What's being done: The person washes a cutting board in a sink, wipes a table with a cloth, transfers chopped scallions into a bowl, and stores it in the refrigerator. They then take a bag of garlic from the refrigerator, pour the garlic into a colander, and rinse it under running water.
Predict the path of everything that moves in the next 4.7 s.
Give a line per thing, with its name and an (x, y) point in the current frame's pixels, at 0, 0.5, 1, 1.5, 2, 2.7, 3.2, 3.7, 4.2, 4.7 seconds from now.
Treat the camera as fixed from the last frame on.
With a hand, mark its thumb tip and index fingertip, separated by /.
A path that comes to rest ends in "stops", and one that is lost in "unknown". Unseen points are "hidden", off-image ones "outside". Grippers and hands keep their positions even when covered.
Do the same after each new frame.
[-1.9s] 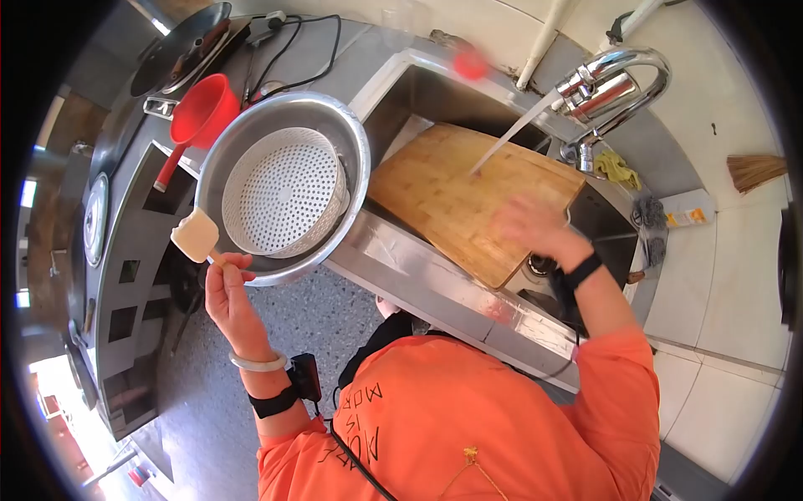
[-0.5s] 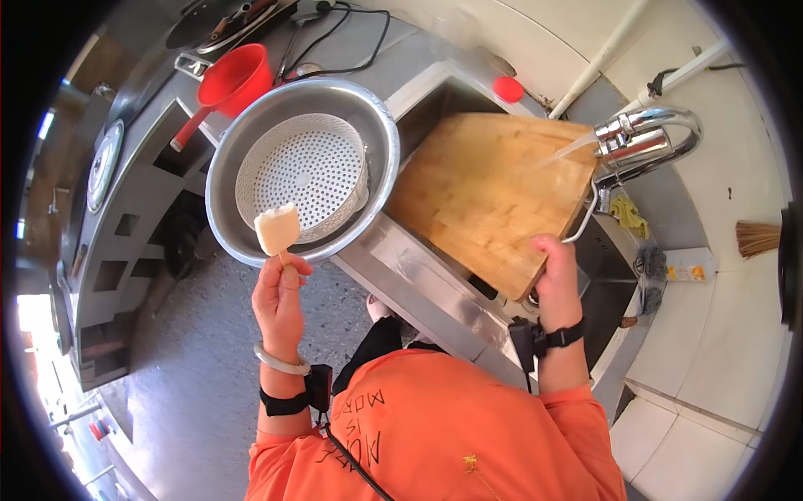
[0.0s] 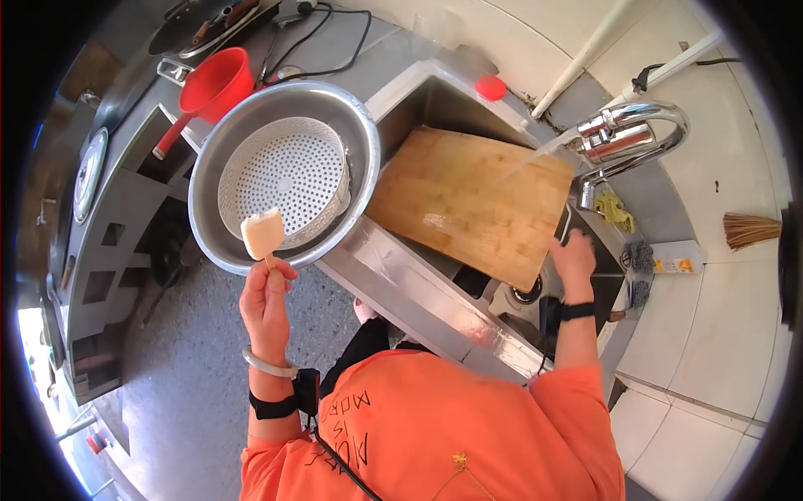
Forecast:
white ice cream bar on a stick: (262, 234) (243, 220) (173, 237) (167, 233) (162, 229) (187, 208) (227, 262) (217, 264) (290, 250) (511, 448)
chrome faucet with curved spout: (630, 130) (630, 130) (630, 130) (630, 130) (630, 130) (630, 130) (630, 130) (630, 130) (651, 175) (651, 143)
left hand: (278, 272)/(287, 268) (258, 254)/(267, 252) (192, 262)/(203, 260) (182, 258)/(194, 257) (177, 256)/(190, 254) (204, 246)/(220, 244) (248, 301)/(263, 297) (243, 304)/(257, 301) (306, 291)/(319, 291) (468, 405)/(479, 386)
right hand: (544, 243)/(558, 235) (428, 260)/(427, 242) (405, 191)/(413, 181) (420, 177)/(424, 165) (478, 177)/(492, 158) (547, 228)/(569, 213) (529, 249)/(544, 246) (537, 186)/(542, 175) (625, 198)/(628, 191) (598, 149)/(600, 133)

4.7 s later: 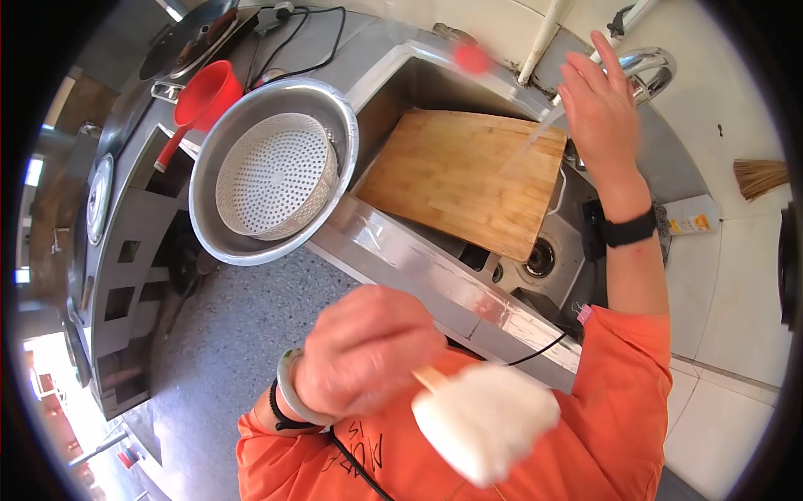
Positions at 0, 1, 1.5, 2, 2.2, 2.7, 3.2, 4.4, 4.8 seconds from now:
white ice cream bar on a stick: (483, 422) (435, 482) (498, 429) (314, 280) (326, 273) (374, 290) (370, 335) (431, 384) (496, 396)
wooden cutting board: (467, 178) (467, 178) (467, 178) (467, 178) (496, 198) (485, 297) (438, 296) (491, 348) (543, 369)
chrome faucet with curved spout: (630, 75) (620, 96) stops
steel cleaver: hidden hidden hidden hidden hidden hidden (582, 348) (582, 317) (608, 376)
left hand: (431, 368)/(437, 344) (430, 394)/(430, 399) (414, 336)/(415, 327) (332, 318)/(350, 319) (339, 318)/(359, 318) (365, 333)/(380, 344) (355, 368)/(360, 378) (421, 410)/(423, 416) (473, 413)/(472, 418)
right hand: (569, 87)/(565, 68) (601, 182)/(599, 183) (547, 190)/(545, 190) (527, 170)/(521, 170) (569, 203)/(560, 200) (508, 390)/(502, 364) (598, 355)/(607, 353) (551, 384)/(559, 365) (569, 429)/(579, 416)

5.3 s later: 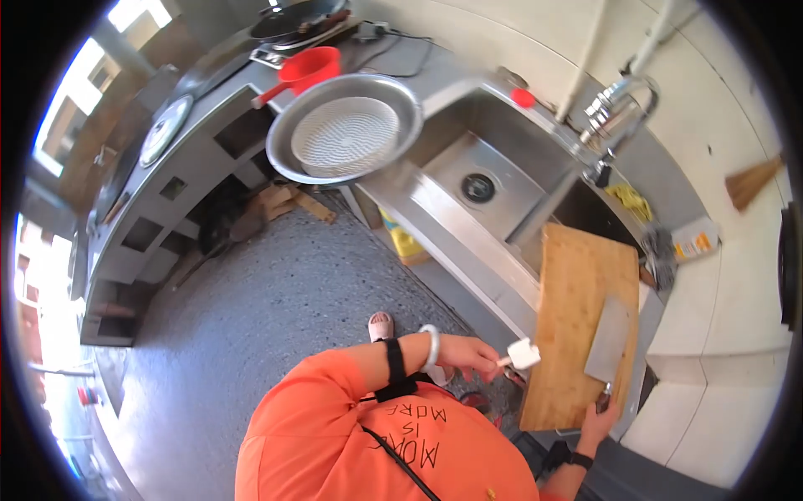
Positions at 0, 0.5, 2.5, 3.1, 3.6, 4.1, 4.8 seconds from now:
white ice cream bar on a stick: (523, 353) (254, 224) hidden hidden hidden hidden hidden
wooden cutting board: (583, 326) (545, 292) hidden hidden hidden hidden hidden
steel cleaver: (609, 347) (560, 322) hidden hidden hidden hidden hidden
left hand: (494, 370)/(495, 378) (255, 249)/(265, 254) unknown
right hand: (595, 404)/(608, 399) (465, 241)/(477, 230) outside (193, 491)/(193, 489) outside outside outside

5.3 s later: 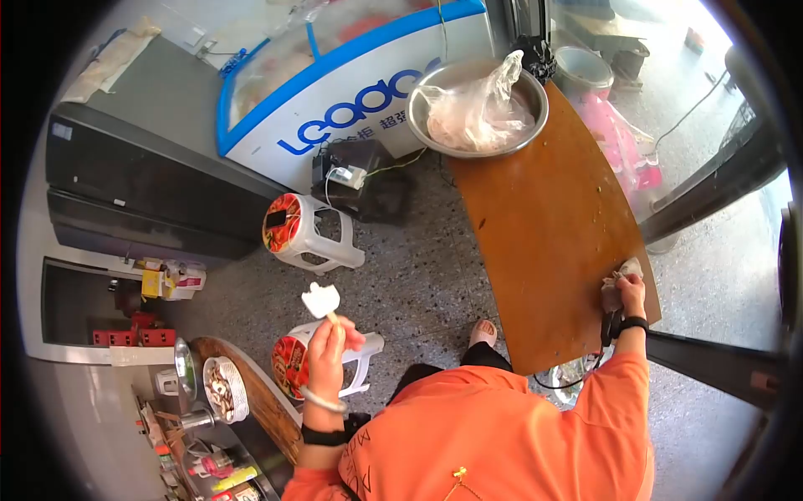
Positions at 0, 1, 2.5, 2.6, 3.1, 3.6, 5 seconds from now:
white ice cream bar on a stick: (320, 301) (370, 99) (398, 70) (395, 70) (393, 69) (417, 77) (430, 73)
grey wiping cloth: (620, 284) (503, 161) (619, 206) (604, 145) (542, 150) (565, 197) (639, 288)
steel basin with bagged meat: (478, 109) (441, 109) (471, 98) (467, 97) (461, 93) (485, 92) (480, 87)
left hand: (339, 324)/(351, 327) (377, 112)/(379, 115) (403, 84)/(406, 88) (399, 83)/(403, 87) (396, 81)/(400, 86) (417, 91)/(419, 93) (426, 93)/(429, 96)
right hand: (619, 282)/(624, 274) (488, 175)/(494, 162) (633, 203)/(640, 207) (617, 139)/(623, 140) (525, 148)/(522, 146) (561, 210)/(560, 198) (628, 290)/(642, 280)

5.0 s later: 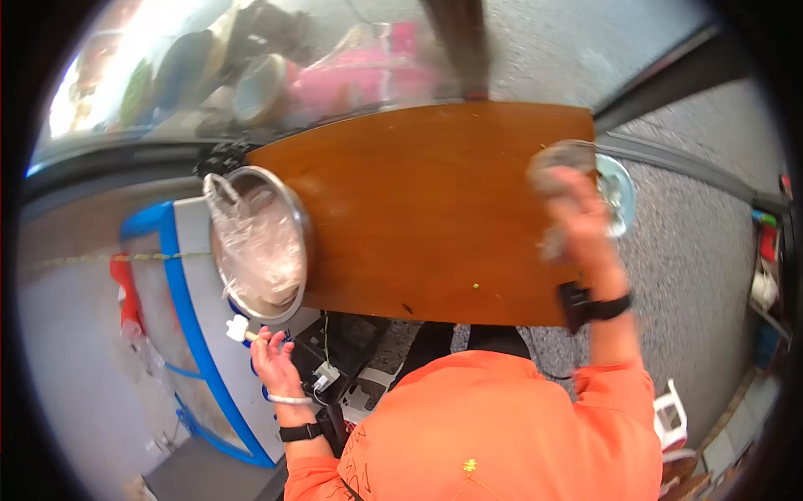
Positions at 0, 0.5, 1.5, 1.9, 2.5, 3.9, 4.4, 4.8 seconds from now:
white ice cream bar on a stick: (237, 328) (237, 299) (234, 350) (239, 334) (245, 401) (259, 301) (287, 283) outside
grey wiping cloth: (561, 182) (548, 235) (430, 157) (627, 206) (368, 276) (646, 199) (567, 216) (551, 202)
left hand: (258, 339)/(263, 335) (256, 317)/(264, 312) (251, 363)/(256, 357) (260, 349)/(266, 340) (262, 411)/(267, 405) (284, 326)/(299, 322) (307, 323)/(320, 317) (324, 494)/(320, 499)
right hand: (556, 201)/(552, 173) (564, 260)/(560, 250) (419, 173)/(414, 166) (641, 178)/(634, 177) (353, 283)/(346, 274) (650, 187)/(652, 181) (585, 193)/(589, 180) (552, 328)/(554, 327)

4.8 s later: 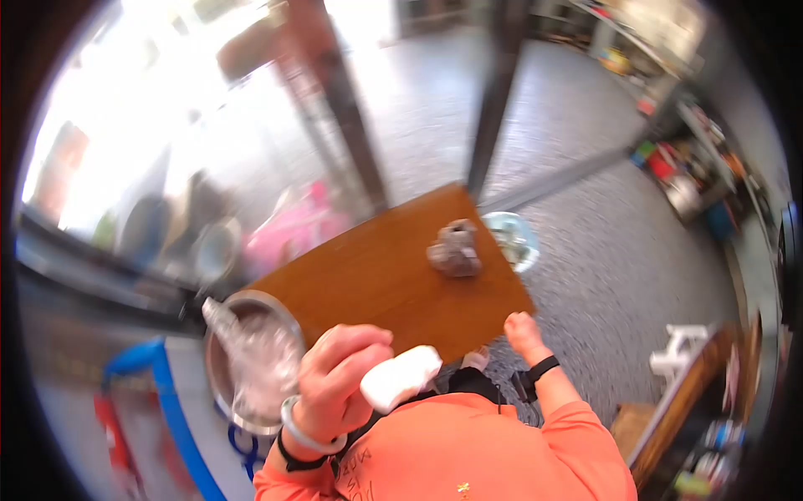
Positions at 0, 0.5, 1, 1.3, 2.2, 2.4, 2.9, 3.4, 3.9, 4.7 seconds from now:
white ice cream bar on a stick: (401, 378) (700, 465) hidden (747, 424) (738, 410) (738, 392) (738, 401) (727, 439) (706, 441) (700, 415)
steel bowl of chopped scallions: hidden outside outside outside outside outside outside outside (670, 493) (681, 458)
left hand: (387, 367)/(385, 352) (704, 425)/(720, 411) (752, 394)/(759, 395) (758, 391)/(765, 386) (733, 413)/(726, 416) (732, 393)/(725, 398) (729, 408)/(722, 411) (719, 445)/(712, 448) (698, 445)/(695, 452) (691, 421)/(686, 428)
right hand: (508, 322)/(510, 323) (612, 400)/(613, 402) (649, 413)/(649, 415) (664, 414)/(664, 416) outside outside outside outside outside (680, 452)/(672, 455)

